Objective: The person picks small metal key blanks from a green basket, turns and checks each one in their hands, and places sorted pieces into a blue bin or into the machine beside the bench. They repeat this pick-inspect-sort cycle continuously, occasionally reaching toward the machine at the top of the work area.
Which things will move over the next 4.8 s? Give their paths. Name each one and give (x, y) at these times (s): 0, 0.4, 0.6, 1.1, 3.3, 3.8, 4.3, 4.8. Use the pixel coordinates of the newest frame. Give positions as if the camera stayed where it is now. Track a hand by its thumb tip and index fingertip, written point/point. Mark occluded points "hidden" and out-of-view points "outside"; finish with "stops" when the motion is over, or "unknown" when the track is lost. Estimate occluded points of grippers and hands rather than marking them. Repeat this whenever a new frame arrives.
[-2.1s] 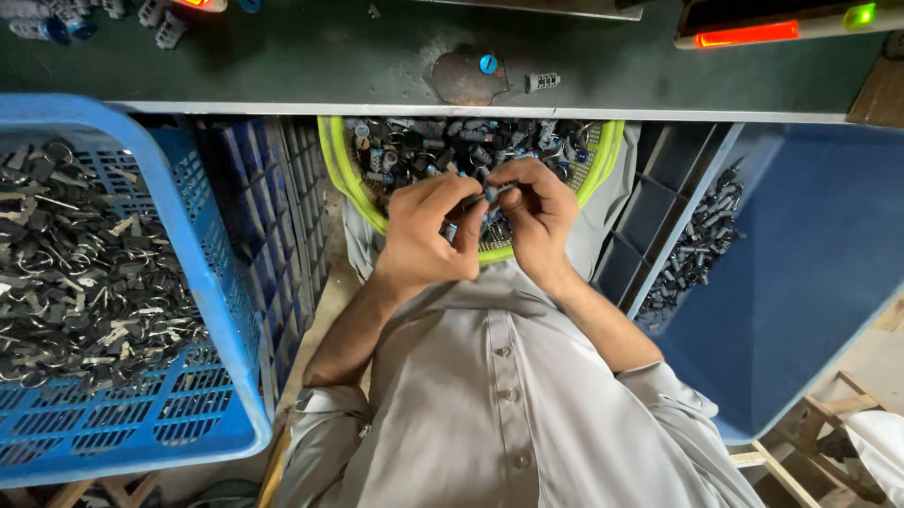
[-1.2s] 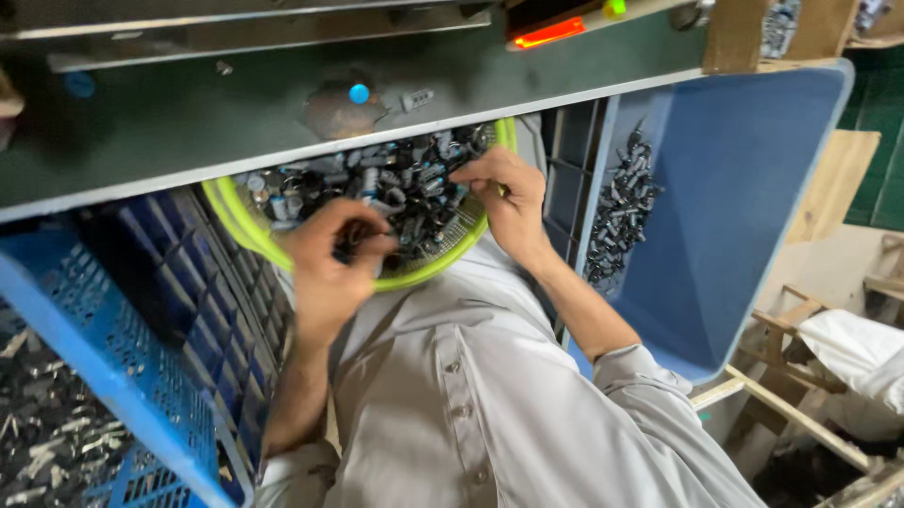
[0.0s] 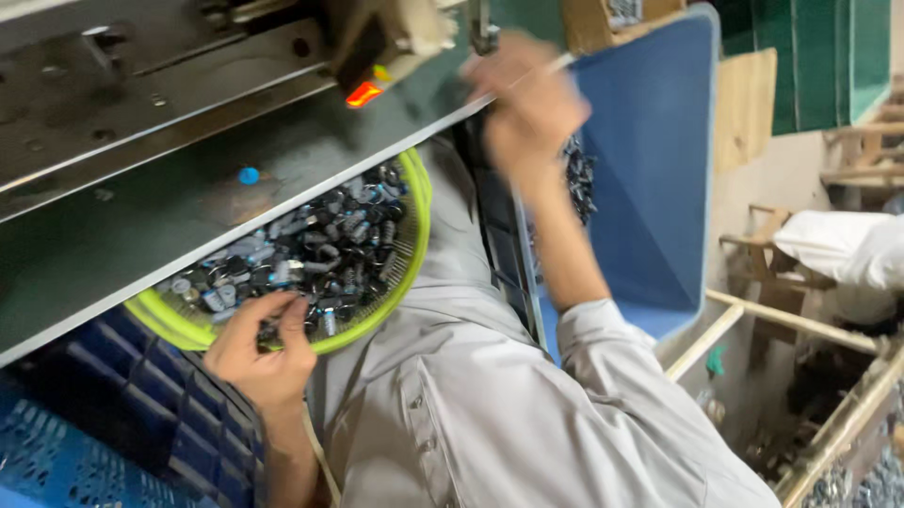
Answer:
grey lock cylinder with blue cap: hidden hidden hidden hidden hidden (315, 279) (327, 230) (74, 38)
black-headed keys: (271, 329) (299, 322) (312, 318) (308, 306) hidden (281, 322) (285, 323) (263, 356)
left hand: (298, 293)/(288, 289) (329, 292)/(317, 288) (334, 296)/(332, 291) (331, 288)/(316, 285) (255, 288)/(248, 276) (307, 297)/(299, 295) (273, 320)/(280, 311) (276, 333)/(294, 327)
right hand: (510, 76)/(482, 68) (603, 22)/(603, 25) (369, 273)/(356, 231) (364, 258)/(377, 240) unknown

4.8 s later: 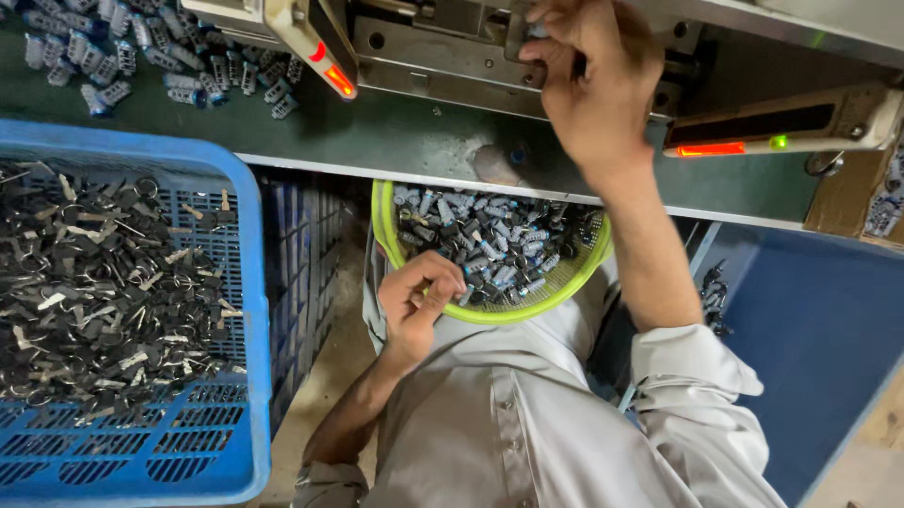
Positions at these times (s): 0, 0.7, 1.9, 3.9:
black-headed keys: (425, 291) (442, 253) hidden hidden
left hand: (450, 281)/(456, 287) (455, 255)/(450, 241) (472, 247)/(475, 231) (432, 288)/(447, 290)
right hand: (553, 21)/(547, 13) (504, 247)/(505, 240) unknown

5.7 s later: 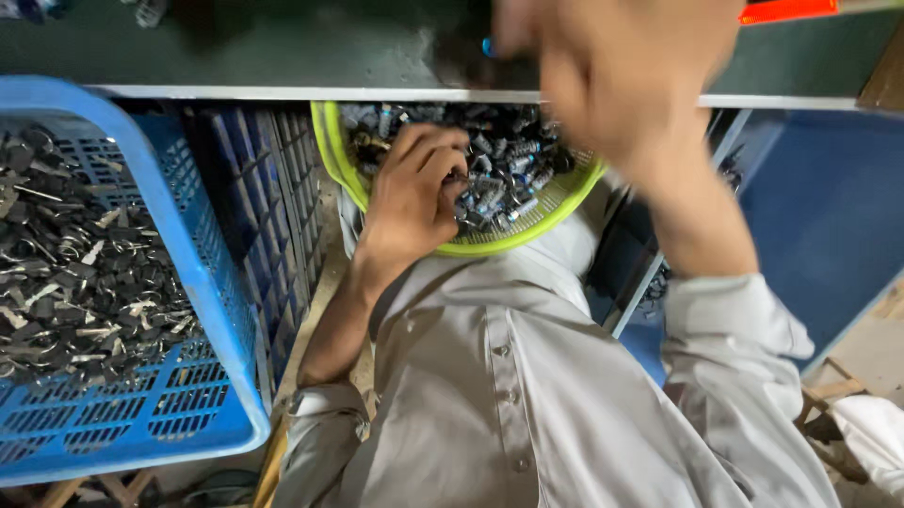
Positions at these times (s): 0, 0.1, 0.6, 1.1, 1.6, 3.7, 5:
grey lock cylinder with blue cap: hidden hidden (515, 164) (548, 92) hidden hidden hidden
black-headed keys: hidden hidden (463, 184) (414, 212) hidden hidden (436, 220)
left hand: (453, 190)/(459, 172) (455, 188)/(453, 173) (486, 190)/(478, 187) (443, 190)/(448, 192) (499, 202)/(489, 204) (504, 197)/(507, 188) (467, 215)/(469, 186)
right hand: (535, 82)/(557, 46) (496, 154)/(509, 118) (509, 160)/(539, 148) (553, 79)/(598, 76) outside unknown

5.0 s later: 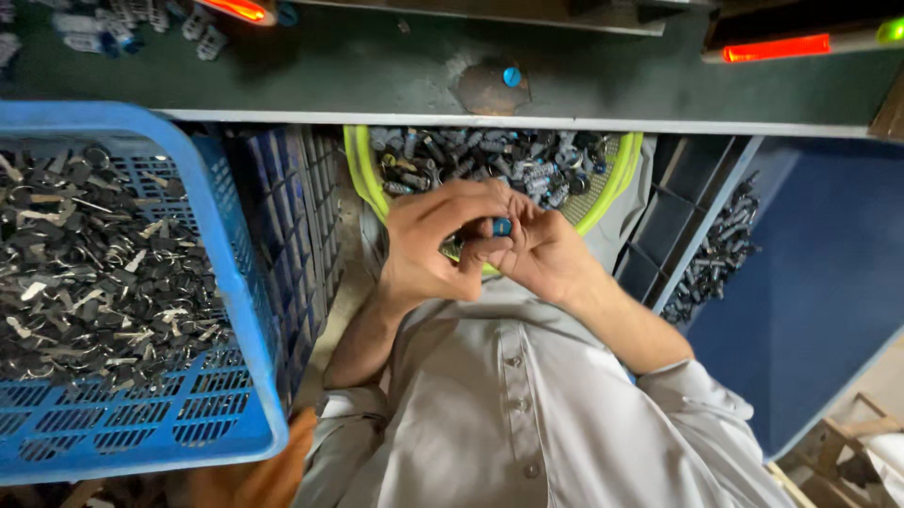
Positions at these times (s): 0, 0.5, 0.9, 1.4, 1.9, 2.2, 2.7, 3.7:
grey lock cylinder with blue cap: (500, 226) (551, 58) hidden hidden hidden hidden hidden hidden
grey lock cylinder with blue cap: hidden hidden hidden hidden hidden (501, 214) (517, 206) outside
black-headed keys: (459, 240) (174, 291) hidden hidden hidden hidden hidden hidden
left hand: (488, 236)/(492, 207) (222, 217)/(165, 205) (431, 201)/(426, 189) (473, 204)/(471, 194) (484, 239)/(498, 228) (473, 229)/(485, 207) (494, 219)/(486, 197) (503, 378)/(614, 480)
right hand: (509, 227)/(501, 204) (561, 75)/(582, 71) unknown

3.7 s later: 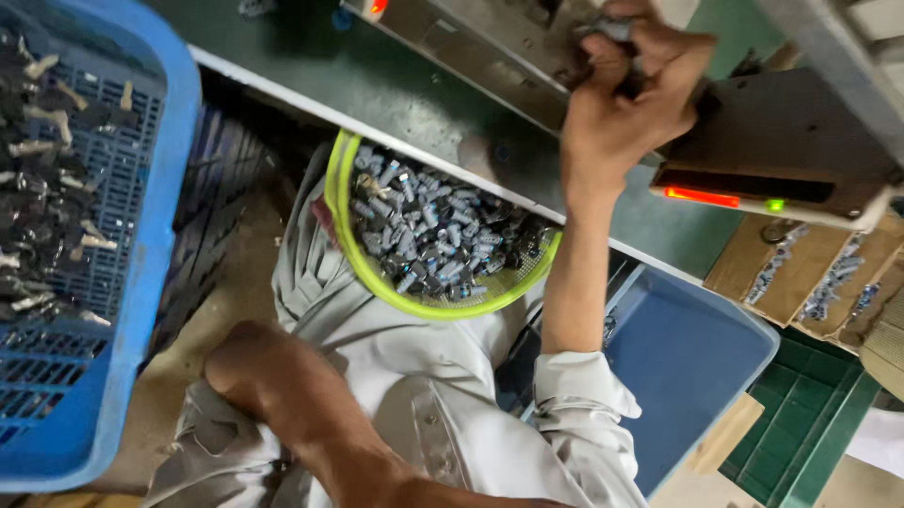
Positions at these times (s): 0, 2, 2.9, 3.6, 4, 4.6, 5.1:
grey lock cylinder with blue cap: (607, 28) (574, 10) hidden hidden hidden hidden hidden
grey lock cylinder with blue cap: hidden hidden hidden (406, 254) (441, 251) (542, 210) hidden
black-headed keys: hidden hidden hidden (386, 257) (406, 259) (445, 267) (424, 288)
left hand: (468, 401)/outside outside (144, 191)/(122, 187) (377, 272)/(370, 258) (423, 268)/(417, 252) (446, 275)/(439, 265) (446, 294)/(443, 287)
right hand: (614, 40)/(638, 40) (591, 26)/(609, 12) (419, 255)/(421, 241) (411, 253)/(407, 236) (437, 248)/(460, 237) (548, 195)/(578, 216) (670, 64)/(658, 95)

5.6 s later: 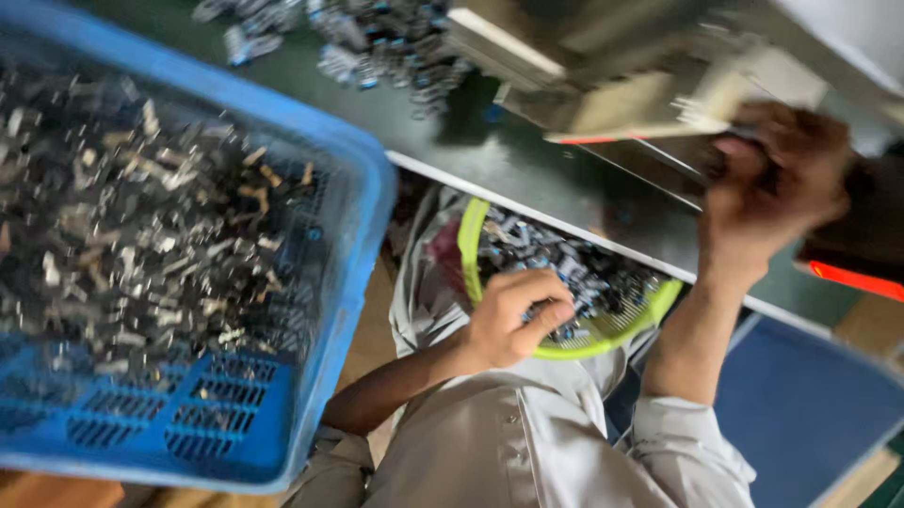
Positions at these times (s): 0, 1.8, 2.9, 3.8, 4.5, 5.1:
grey lock cylinder with blue cap: hidden hidden hidden hidden (490, 250) (554, 298)
black-headed keys: (540, 309) (497, 289) (523, 296) hidden hidden (515, 293)
left hand: (569, 311)/(562, 307) (510, 289)/(512, 282) (540, 300)/(538, 276) (460, 339)/(490, 321) (494, 281)/(490, 282) (538, 298)/(532, 283)
right hand: (743, 127)/(763, 136) (688, 204)/(690, 199) (556, 298)/(575, 287) (707, 204)/(694, 197) (498, 270)/(504, 244) (545, 299)/(572, 291)

